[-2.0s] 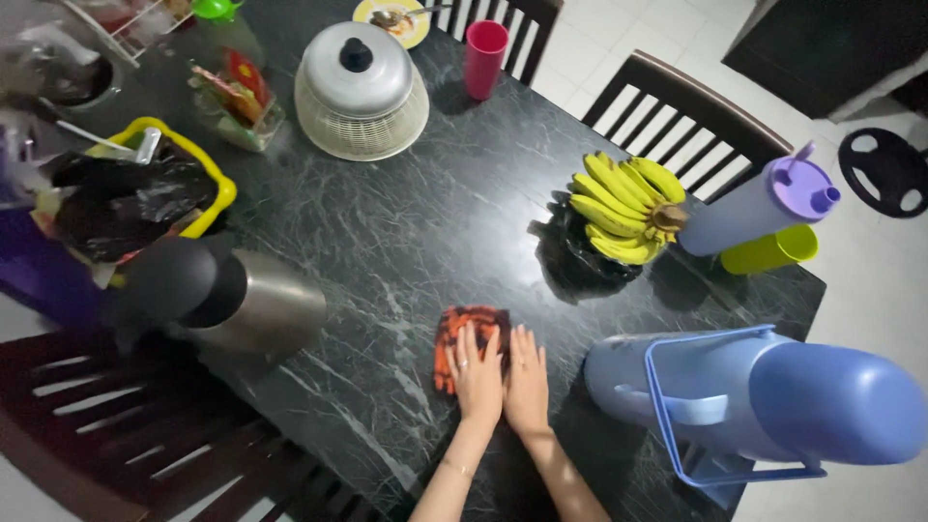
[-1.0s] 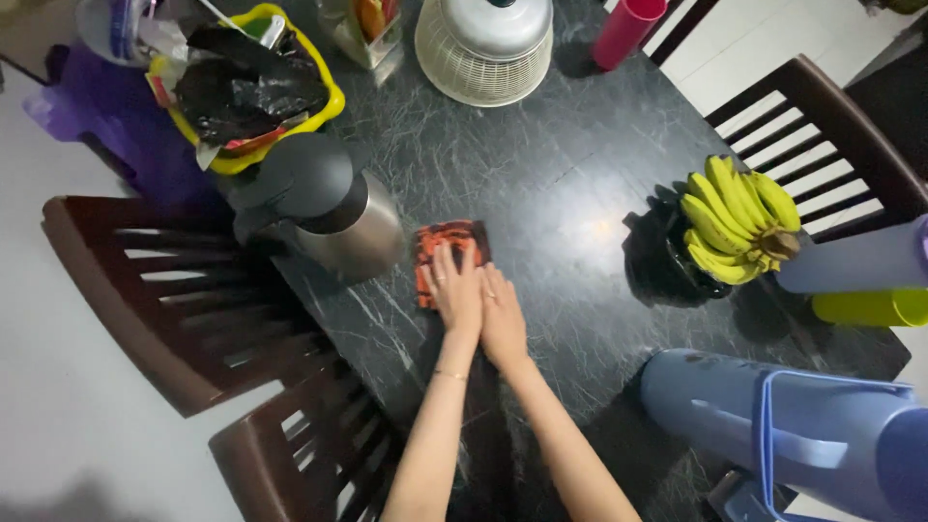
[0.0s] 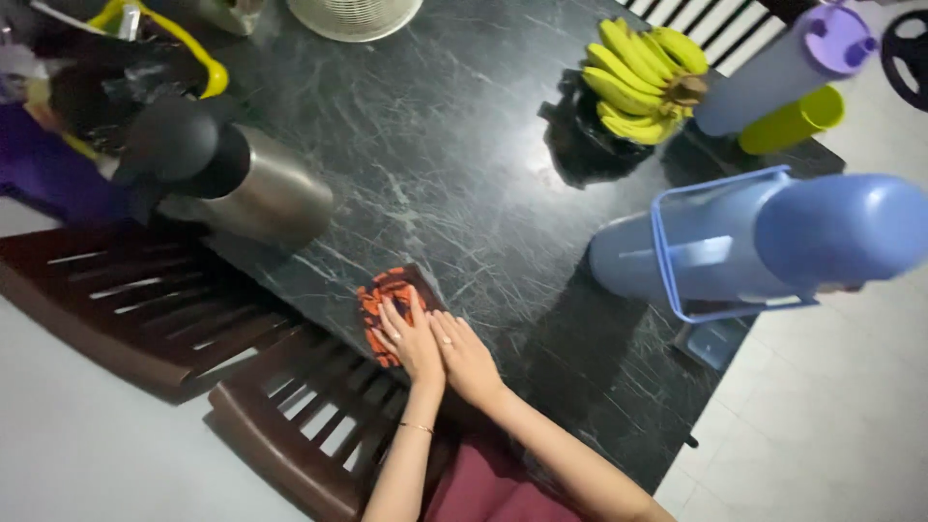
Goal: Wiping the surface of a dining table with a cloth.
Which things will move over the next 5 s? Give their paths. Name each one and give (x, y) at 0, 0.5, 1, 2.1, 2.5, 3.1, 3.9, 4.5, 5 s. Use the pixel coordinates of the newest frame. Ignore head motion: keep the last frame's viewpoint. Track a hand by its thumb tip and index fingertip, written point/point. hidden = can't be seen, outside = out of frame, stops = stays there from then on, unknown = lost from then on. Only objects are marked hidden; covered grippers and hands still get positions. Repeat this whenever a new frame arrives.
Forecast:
orange and black patterned cloth: (400, 315) (481, 325) (513, 337) (586, 349) (637, 363) (636, 352) (642, 429) (624, 409) (649, 385)
left hand: (425, 315)/(410, 288) (501, 349)/(495, 316) (534, 359)/(528, 324) (579, 377)/(604, 361) (635, 387)/(645, 366) (635, 382)/(648, 360) (633, 458)/(657, 446) (614, 439)/(629, 430) (630, 407)/(654, 387)
right hand: (443, 351)/(433, 316) (497, 344)/(507, 315) (522, 357)/(538, 327) (597, 378)/(620, 359) (650, 379)/(660, 374) (647, 368)/(659, 363) (653, 406)/(662, 383) (645, 410)/(654, 388) (649, 406)/(666, 383)

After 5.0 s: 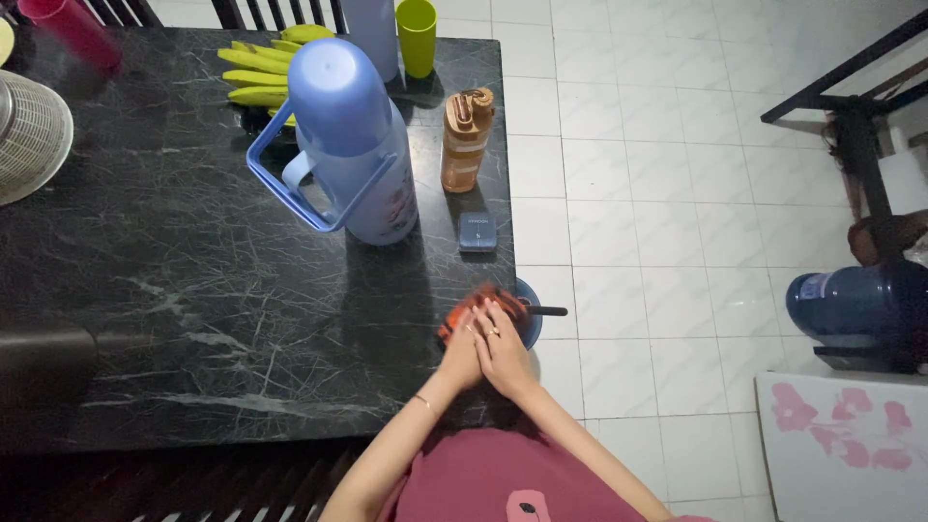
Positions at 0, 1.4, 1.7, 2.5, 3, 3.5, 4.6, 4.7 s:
orange and black patterned cloth: (481, 318) (505, 364) (458, 300) (482, 317) (492, 289) (505, 292) (473, 339) (491, 317)
left hand: (493, 344)/(499, 315) (508, 388)/(523, 365) (472, 321)/(481, 299) (504, 340)/(498, 312) (493, 312)/(496, 290) (507, 320)/(498, 294) (446, 324)/(443, 316) (464, 333)/(461, 318)
right hand: (478, 337)/(478, 309) (485, 343)/(481, 315) (484, 342)/(479, 316) (490, 324)/(493, 296) (498, 302)/(507, 267) (518, 295)/(522, 275) (473, 369)/(466, 329) (483, 349)/(477, 310)

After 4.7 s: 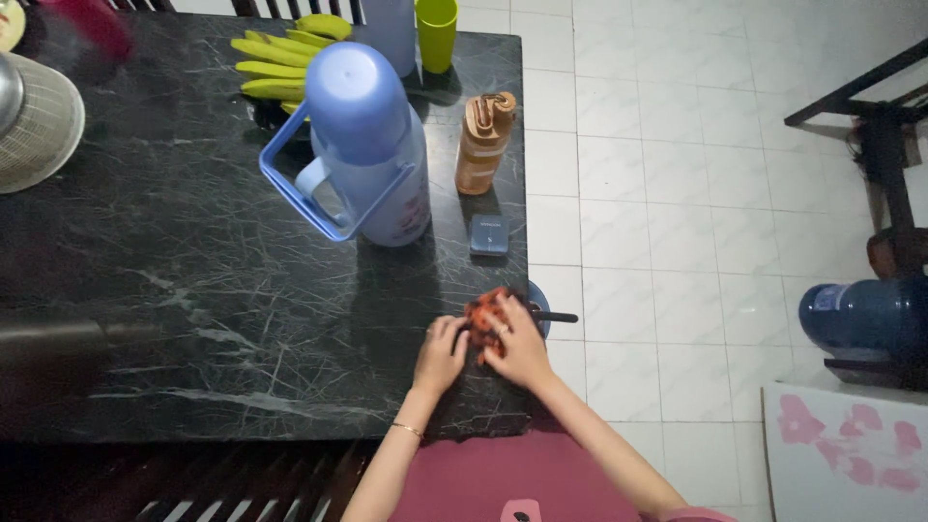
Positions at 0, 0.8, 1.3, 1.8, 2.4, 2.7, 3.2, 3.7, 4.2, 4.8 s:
orange and black patterned cloth: (493, 320) (478, 307) (471, 323) (444, 347) (424, 367) (426, 312) (457, 338) (472, 340) (453, 368) (423, 337)
left hand: (466, 335)/(463, 320) (428, 339)/(432, 330) (433, 347)/(424, 325) (396, 348)/(389, 325) (367, 340)/(369, 331) (371, 334)/(377, 330) (374, 333)/(378, 331) (394, 336)/(399, 331) stops
right hand: (484, 352)/(479, 312) (465, 333)/(461, 300) (468, 357)/(454, 327) (455, 384)/(430, 358) (439, 389)/(413, 367) (420, 342)/(411, 308) (459, 370)/(440, 338) (478, 370)/(458, 340) (456, 400)/(436, 372) (421, 368)/(411, 334)

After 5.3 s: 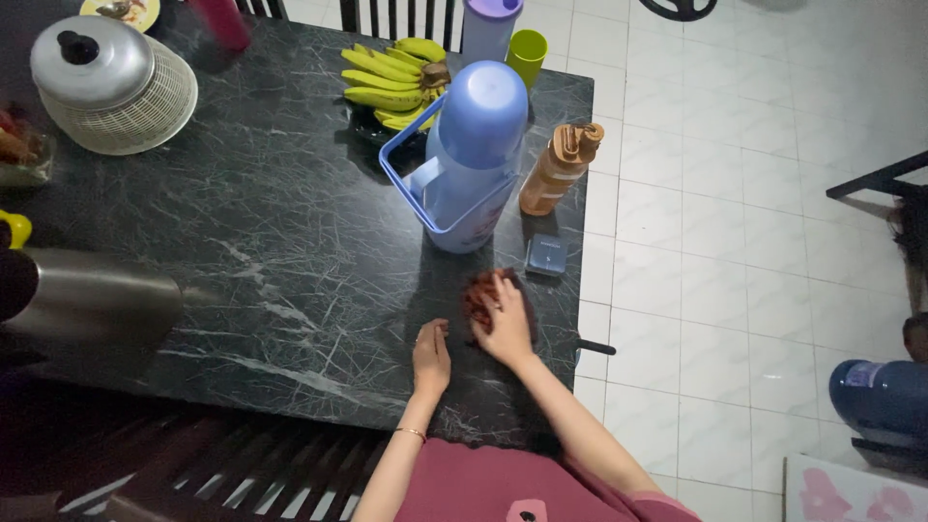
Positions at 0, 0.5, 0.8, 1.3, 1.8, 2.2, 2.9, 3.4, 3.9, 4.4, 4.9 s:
orange and black patterned cloth: (492, 300) (495, 299) (448, 309) (467, 284) (480, 328) (458, 344) (439, 356) (414, 319) (458, 292) (489, 338) (451, 408)
left hand: (439, 328)/(444, 321) (435, 328)/(438, 323) (430, 329)/(423, 316) (428, 328)/(426, 318) (419, 329)/(427, 322) (430, 331)/(429, 329) (405, 330)/(410, 326) (411, 324)/(413, 315) (425, 327)/(430, 320) (431, 325)/(437, 321) (431, 316)/(436, 310)
right hand: (475, 323)/(483, 291) (496, 326)/(492, 286) (449, 338)/(450, 294) (459, 307)/(457, 267) (490, 361)/(473, 334) (456, 375)/(451, 338) (451, 394)/(432, 366) (418, 355)/(408, 321) (455, 322)/(448, 290) (497, 367)/(484, 340) (454, 422)/(438, 403)

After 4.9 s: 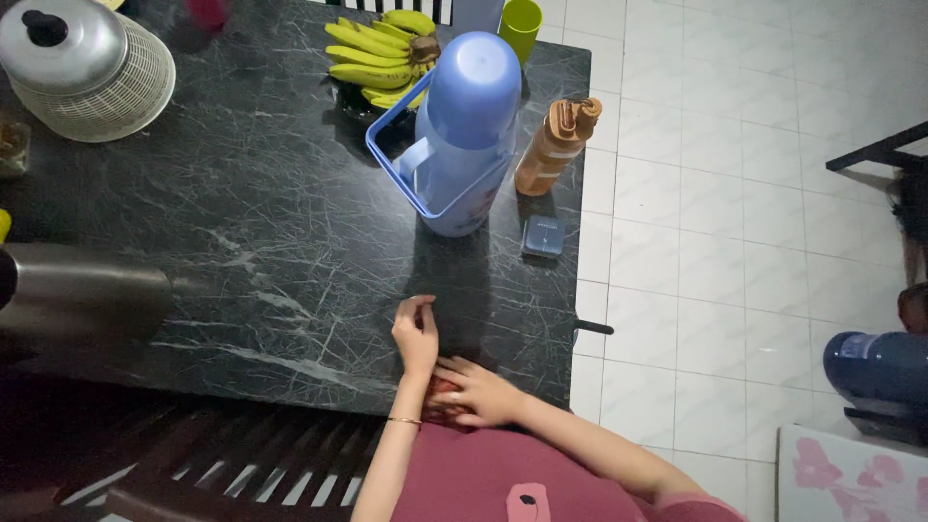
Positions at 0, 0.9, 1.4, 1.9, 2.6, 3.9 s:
orange and black patterned cloth: (450, 396) (503, 322) (470, 374) (487, 316) (521, 349) (479, 306)
left hand: (424, 304)/(429, 298) (492, 318)/(490, 306) (467, 374)/(449, 364) (477, 315)/(473, 302) (505, 362)/(503, 318) (471, 304)/(467, 290)
right hand: (452, 410)/(436, 391) (503, 350)/(488, 319) (475, 403)/(455, 387) (481, 346)/(480, 315) (516, 378)/(512, 338) (480, 334)/(474, 304)

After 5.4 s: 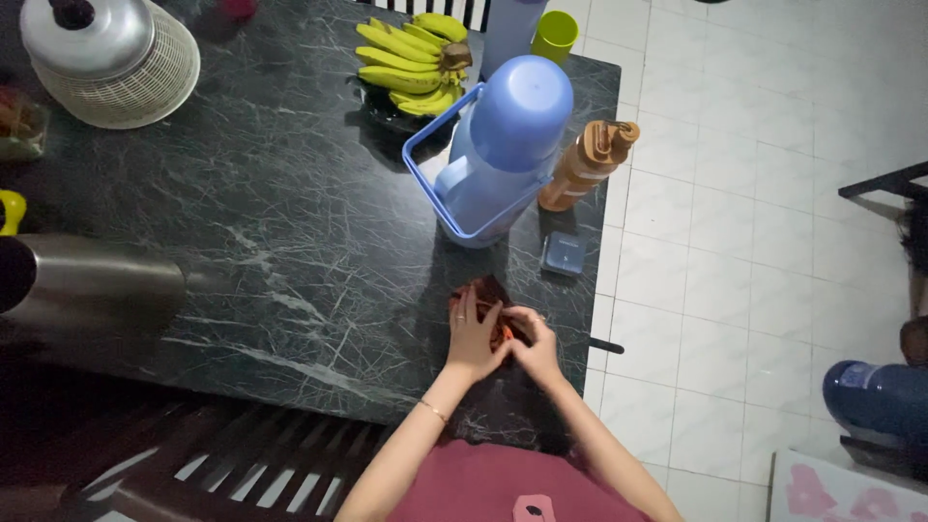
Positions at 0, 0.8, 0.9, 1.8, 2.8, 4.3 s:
orange and black patterned cloth: (481, 310) (423, 292) (403, 272) (430, 297) (390, 274) (282, 345)
left hand: (511, 333)/(496, 298) (454, 298)/(436, 271) (434, 278)/(409, 255) (456, 304)/(440, 277) (415, 284)/(393, 257) (301, 338)/(263, 332)
right hand: (509, 337)/(505, 310) (498, 324)/(497, 305) (497, 324)/(496, 305) (486, 318)/(485, 288) (435, 295)/(436, 263) (359, 361)/(339, 329)

